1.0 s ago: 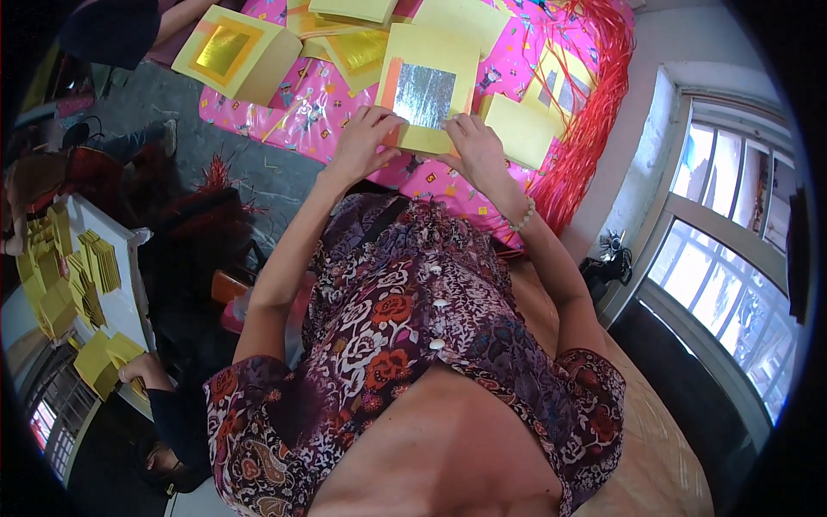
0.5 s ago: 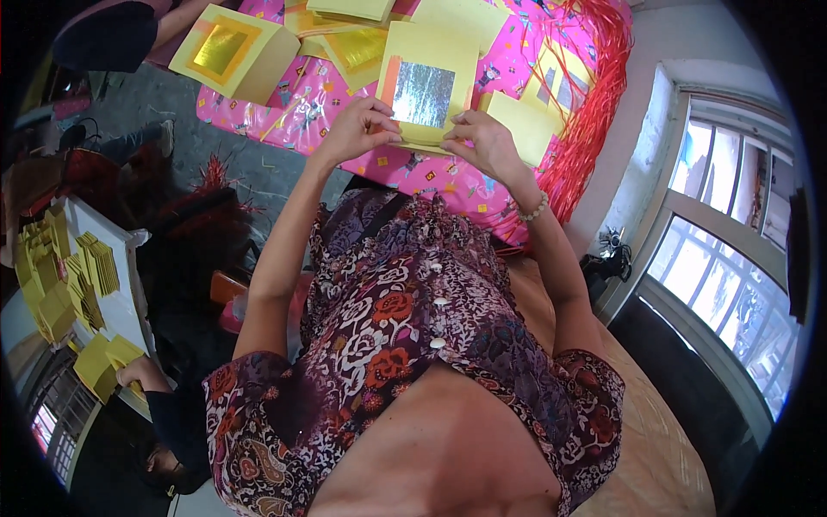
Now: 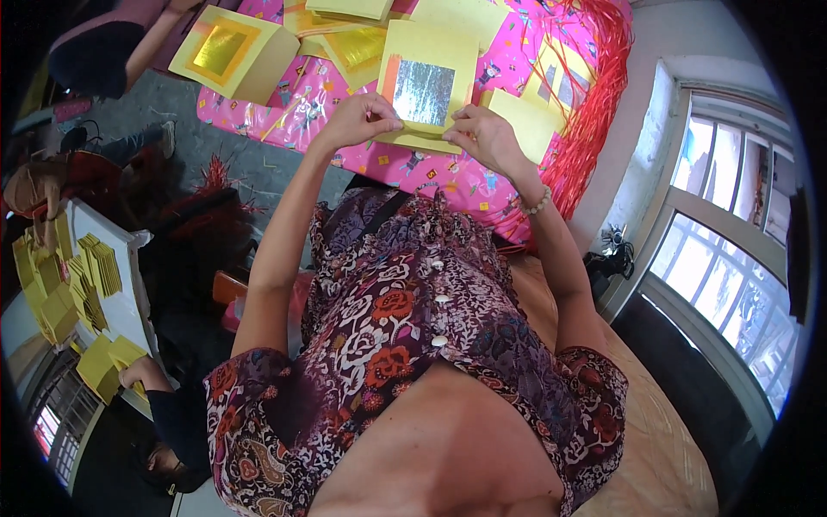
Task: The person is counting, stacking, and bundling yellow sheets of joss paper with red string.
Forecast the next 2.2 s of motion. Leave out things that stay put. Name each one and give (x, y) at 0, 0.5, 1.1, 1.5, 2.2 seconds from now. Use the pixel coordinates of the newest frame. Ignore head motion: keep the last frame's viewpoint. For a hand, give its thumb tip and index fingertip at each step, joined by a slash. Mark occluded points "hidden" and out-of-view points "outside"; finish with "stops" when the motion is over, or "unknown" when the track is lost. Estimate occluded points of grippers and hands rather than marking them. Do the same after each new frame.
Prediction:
yellow joss paper sheet with silver foil: (424, 97) (422, 97) (425, 98) (420, 91) (430, 58)
left hand: (397, 127)/(398, 125) (397, 125)/(396, 124) (398, 137)/(399, 120) (384, 106)/(389, 84) (395, 64)/(377, 69)
right hand: (451, 137)/(451, 132) (450, 134)/(452, 131) (452, 127)/(461, 127) (459, 138)/(461, 119) (462, 79)/(477, 91)

